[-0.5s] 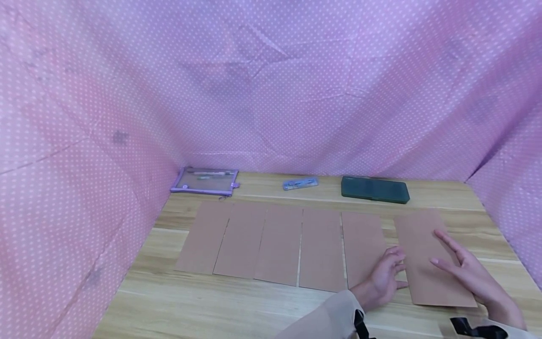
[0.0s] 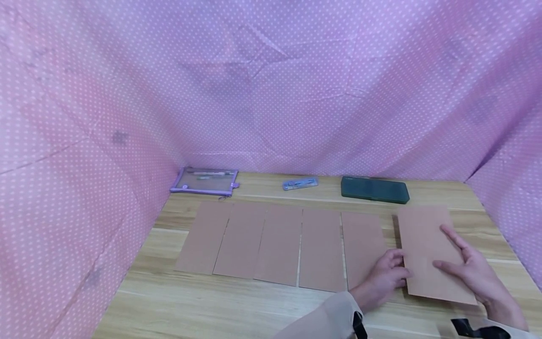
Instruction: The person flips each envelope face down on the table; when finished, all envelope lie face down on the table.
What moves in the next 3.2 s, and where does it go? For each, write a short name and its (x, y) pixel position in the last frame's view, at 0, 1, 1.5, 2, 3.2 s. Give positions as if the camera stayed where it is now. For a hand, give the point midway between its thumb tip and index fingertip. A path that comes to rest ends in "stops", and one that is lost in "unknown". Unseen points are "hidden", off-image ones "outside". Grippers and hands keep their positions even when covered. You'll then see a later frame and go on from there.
brown paper envelope: (432, 251) (426, 249) (424, 261) (420, 261) (413, 256)
left hand: (414, 267) (415, 279) (417, 287) (417, 287) (411, 278)
right hand: (441, 244) (457, 268) (452, 276) unknown

